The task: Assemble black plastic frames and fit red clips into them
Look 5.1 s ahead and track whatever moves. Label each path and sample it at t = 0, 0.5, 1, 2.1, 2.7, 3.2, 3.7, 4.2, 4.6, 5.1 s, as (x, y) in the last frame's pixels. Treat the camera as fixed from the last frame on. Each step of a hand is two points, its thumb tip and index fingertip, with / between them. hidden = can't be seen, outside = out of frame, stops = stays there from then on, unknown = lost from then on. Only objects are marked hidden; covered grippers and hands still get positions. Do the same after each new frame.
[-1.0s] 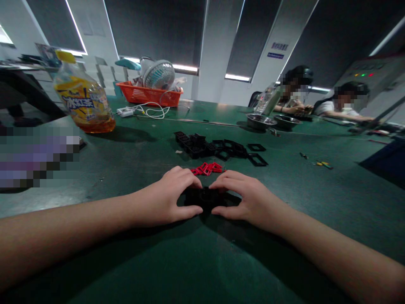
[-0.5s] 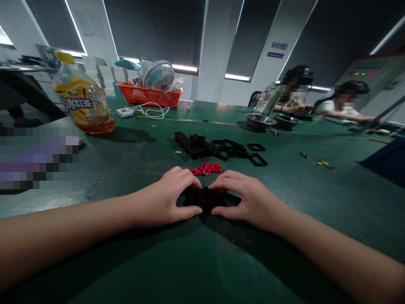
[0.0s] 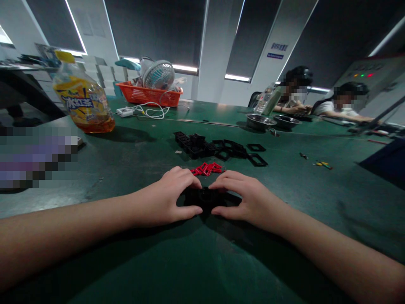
left hand: (200, 209)/(201, 193) (198, 210)/(200, 193) (200, 175)/(203, 177) (206, 180)/(203, 184) (201, 213)/(201, 182) (197, 214)/(199, 196) stops
right hand: (213, 209)/(209, 193) (214, 210)/(208, 193) (215, 218)/(216, 196) (211, 244)/(201, 206) (210, 214)/(209, 187) (216, 212)/(208, 195) stops

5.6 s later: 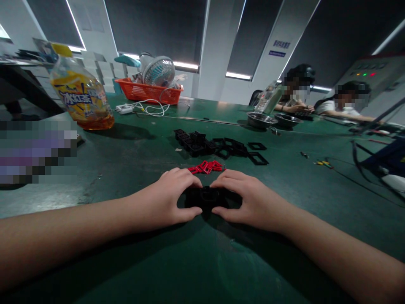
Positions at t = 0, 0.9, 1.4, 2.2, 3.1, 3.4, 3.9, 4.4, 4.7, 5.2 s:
red plastic clip: (194, 170) (194, 170) (194, 170) (194, 170) (195, 172) (191, 177) (189, 177) (200, 176) (210, 182) (215, 185)
left hand: (197, 210)/(201, 194) (198, 210)/(200, 194) (197, 210)/(201, 194) (198, 209)/(202, 193) (189, 179)/(197, 172) (186, 178)/(191, 179) (182, 174)/(189, 177) (193, 176)/(198, 174) (203, 181)/(203, 178) (204, 194)/(210, 185)
right hand: (216, 209)/(210, 195) (215, 210)/(209, 194) (216, 210)/(210, 195) (214, 209)/(209, 196) (212, 215)/(207, 192) (237, 187)/(218, 184) (234, 191)/(224, 193) (220, 188)/(212, 175) (220, 186)/(208, 180) (223, 186)/(215, 186)

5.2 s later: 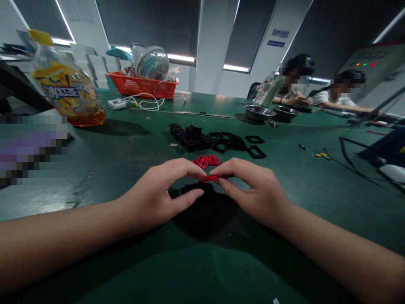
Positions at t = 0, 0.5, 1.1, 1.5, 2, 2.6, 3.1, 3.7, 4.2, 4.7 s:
red plastic clip: (211, 178) (207, 181) (208, 181) (214, 176) (210, 182) (207, 186) stops
left hand: (199, 189)/(206, 179) (196, 181)/(202, 181) (197, 185)/(203, 183) (200, 193)/(205, 179) (199, 202)/(199, 187) (198, 202)/(201, 191) stops
right hand: (219, 179)/(211, 179) (213, 188)/(202, 179) (215, 186)/(207, 178) (215, 184)/(216, 173) (212, 186)/(209, 179) (209, 190)/(203, 184) (210, 190)/(203, 184) (210, 190)/(204, 185) (210, 191)/(203, 186) (210, 193)/(203, 187)

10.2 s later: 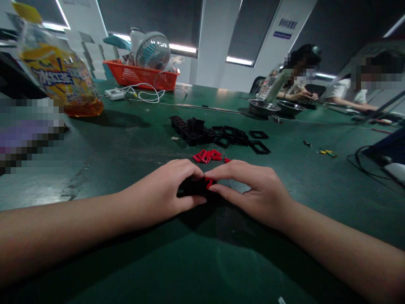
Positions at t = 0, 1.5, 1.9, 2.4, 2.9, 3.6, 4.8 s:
left hand: (202, 197)/(203, 186) (201, 197)/(202, 186) (202, 197)/(202, 186) (202, 197)/(203, 185) (203, 183)/(206, 181) (211, 169)/(208, 176) (209, 169)/(204, 179)

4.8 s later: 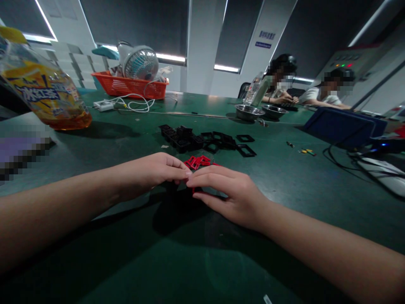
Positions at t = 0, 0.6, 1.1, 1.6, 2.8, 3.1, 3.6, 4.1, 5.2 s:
left hand: (194, 177)/(191, 186) (195, 176)/(190, 188) (189, 216)/(185, 191) (188, 209)/(187, 192) stops

